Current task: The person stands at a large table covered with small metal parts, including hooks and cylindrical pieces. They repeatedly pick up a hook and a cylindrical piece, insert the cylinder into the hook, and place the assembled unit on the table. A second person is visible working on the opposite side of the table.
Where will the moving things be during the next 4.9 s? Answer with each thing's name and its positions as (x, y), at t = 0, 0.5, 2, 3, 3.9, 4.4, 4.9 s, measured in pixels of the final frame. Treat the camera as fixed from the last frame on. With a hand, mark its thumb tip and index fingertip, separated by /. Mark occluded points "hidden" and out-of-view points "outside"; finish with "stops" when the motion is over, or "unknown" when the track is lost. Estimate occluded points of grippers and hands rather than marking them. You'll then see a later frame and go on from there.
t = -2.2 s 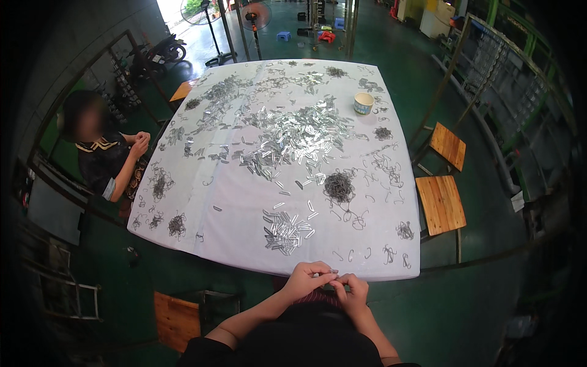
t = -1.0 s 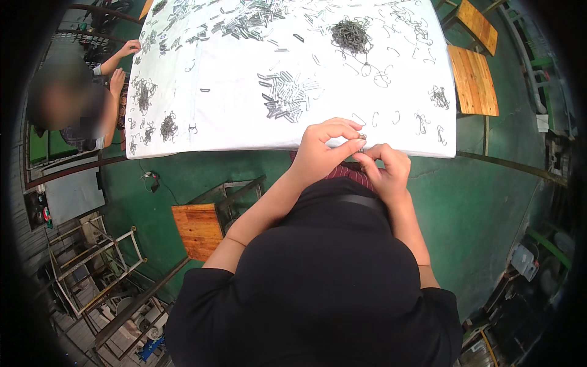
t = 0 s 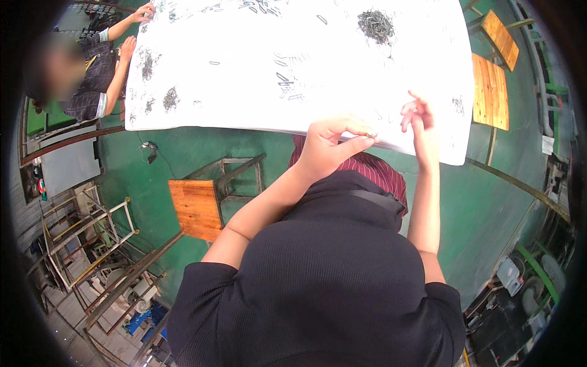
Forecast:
chain of metal links and hooks: (373, 139) (360, 141) (353, 134) (367, 136) (373, 144) (363, 166) (362, 167)
left hand: (369, 145)/(372, 138) (356, 142)/(357, 136) (362, 133)/(360, 130) (365, 135)/(362, 131) (367, 146)/(367, 134) (295, 76)/(292, 68) (292, 57)/(290, 58)
right hand: (403, 118)/(407, 91) (403, 75)/(406, 74) (383, 122)/(386, 133) (381, 133)/(386, 138) (381, 141)/(384, 144) (387, 175)/(394, 178) (376, 174)/(382, 173)

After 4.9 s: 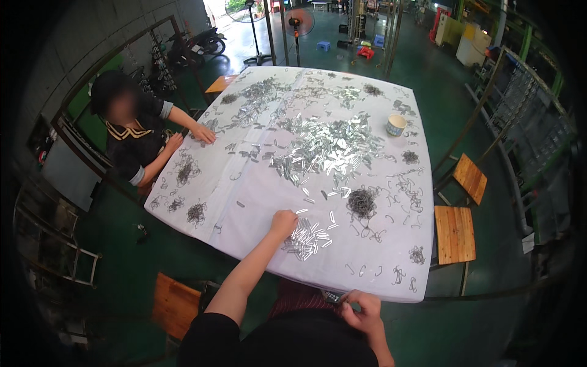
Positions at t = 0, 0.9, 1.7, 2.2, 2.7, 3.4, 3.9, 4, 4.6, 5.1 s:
chain of metal links and hooks: (333, 298) (338, 283) (331, 282) (327, 293) (331, 297) (330, 284) (331, 291) (329, 292) (334, 288) (329, 290)
small wire hook: hidden hidden hidden hidden (383, 228) (338, 286) (334, 290) (330, 295) hidden hidden
left hand: (297, 219)/(295, 219) (340, 283)/(340, 276) (332, 281)/(334, 276) (326, 295)/(328, 290) (330, 297)/(332, 293) (324, 284)/(328, 280) (323, 290)/(328, 287) (321, 289)/(325, 283) (286, 243)/(288, 235) (291, 240)/(292, 235)
right hand: (342, 303)/(346, 302) (344, 287)/(347, 290) (335, 285)/(340, 283) (374, 230)/(376, 226) (384, 223)/(383, 224) (338, 289)/(341, 293) (332, 294)/(336, 298) (331, 297)/(335, 300) (340, 290)/(346, 294) (337, 289)/(342, 294)

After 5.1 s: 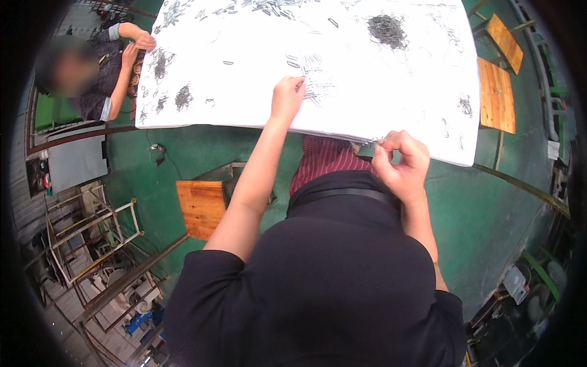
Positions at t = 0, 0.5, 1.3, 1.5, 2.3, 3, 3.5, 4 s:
chain of metal links and hooks: (369, 146) (387, 145) (364, 155) (362, 157) (360, 163) (375, 149) (395, 193) (360, 246)
oblong silver metal link: (301, 84) (382, 119) (368, 141) (370, 149) hidden hidden hidden hidden
large wire hook: hidden hidden hidden hidden (407, 84) (420, 133) (462, 202) (355, 338)
left hand: (303, 86)/(304, 80) (373, 125)/(375, 122) (362, 144)/(364, 140) (364, 152)/(365, 146) (366, 157)/(363, 155) (389, 142)/(377, 144) (431, 192)/(439, 188) (357, 320)/(377, 328)
right hand: (380, 145)/(389, 152) (386, 146)/(391, 150) (370, 152)/(375, 145) (397, 105)/(393, 98) (408, 91)/(409, 89) (413, 138)/(422, 143) (452, 208)/(452, 210) (352, 337)/(353, 342)

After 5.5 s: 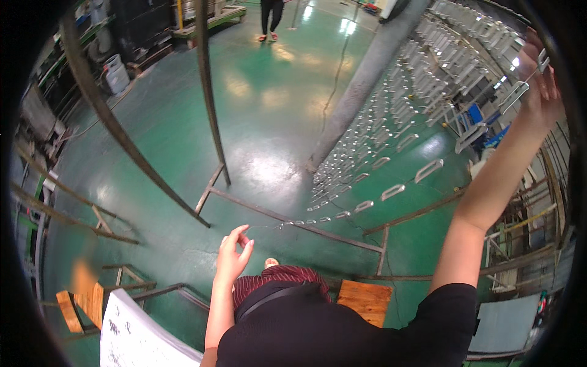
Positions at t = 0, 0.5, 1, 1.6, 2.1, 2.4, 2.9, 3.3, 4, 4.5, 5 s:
chain of metal links and hooks: hidden hidden (370, 192) (311, 191) (313, 198) (320, 200) (351, 185) (346, 186) hidden hidden hidden
oblong silver metal link: hidden hidden hidden hidden hidden hidden (302, 235) (312, 240) hidden hidden hidden
left hand: (251, 245)/(246, 229) (248, 258)/(246, 247) (265, 271)/(266, 261) (295, 234)/(298, 229) (295, 236)/(297, 241) (294, 235)/(297, 239) (271, 242)/(273, 237) (240, 281)/(240, 281) (208, 315)/(201, 308) unknown

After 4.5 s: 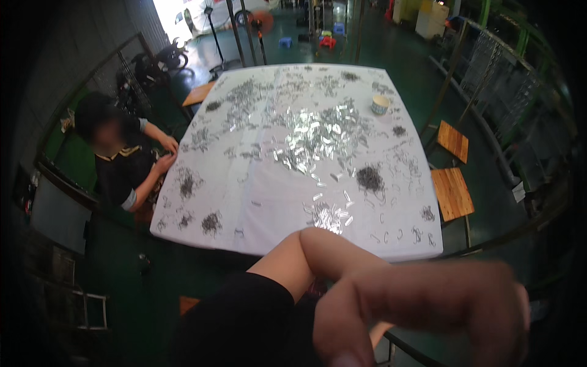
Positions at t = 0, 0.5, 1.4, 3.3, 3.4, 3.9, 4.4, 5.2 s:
oblong silver metal link: hidden hidden (385, 225) (318, 213) (321, 214) (329, 214) (332, 213) (335, 216)
left hand: outside/(433, 365) (521, 292)/(552, 274) (378, 237)/(376, 215) (320, 215)/(319, 215) (323, 217)/(322, 215) (332, 221)/(330, 215) stops
right hand: (399, 293)/(399, 293) (410, 273)/(410, 274) (388, 223)/(389, 225) (362, 214)/(368, 217) (364, 213)/(369, 216) (366, 210)/(365, 208) (367, 203)/(370, 204) (378, 199)/(379, 199)

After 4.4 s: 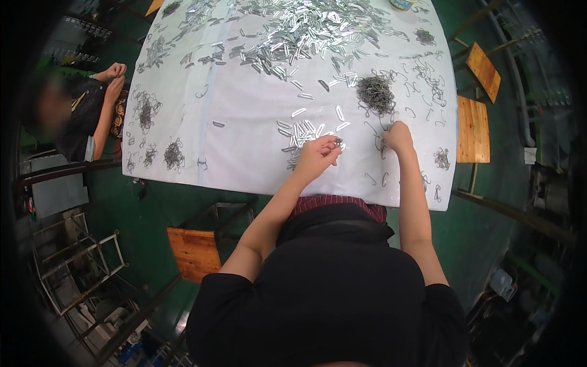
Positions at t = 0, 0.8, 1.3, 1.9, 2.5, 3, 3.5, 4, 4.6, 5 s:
oblong silver metal link: (338, 141) (342, 146) (345, 147) (357, 159) (354, 157) (366, 142) (363, 146) (352, 154) stops
small wire hook: hidden hidden (389, 131) (365, 151) (358, 152) (371, 139) (367, 142) (355, 149) hidden hidden
oblong silver metal link: hidden (343, 126) (343, 126) (343, 126) (343, 126) (344, 126) (369, 135) (352, 150) (345, 147) (346, 144)
small wire hook: hidden hidden hidden hidden hidden hidden hidden hidden (408, 87) (428, 92)
left hand: (339, 151)/(339, 142) (341, 155)/(340, 146) (344, 157)/(345, 146) (353, 168)/(358, 155) (351, 166)/(356, 148) (342, 131)/(339, 125) (360, 136)/(361, 137) (352, 147)/(353, 144) (339, 150)/(337, 148) (344, 145)/(342, 144)
right hand: (388, 131)/(391, 133) (402, 132)/(403, 132) (387, 134)/(390, 138) (366, 151)/(367, 156) (359, 152)/(362, 157) (370, 143)/(372, 142) (365, 148)/(367, 150) (354, 153)/(356, 150) (406, 91)/(408, 92) (419, 91)/(420, 93)

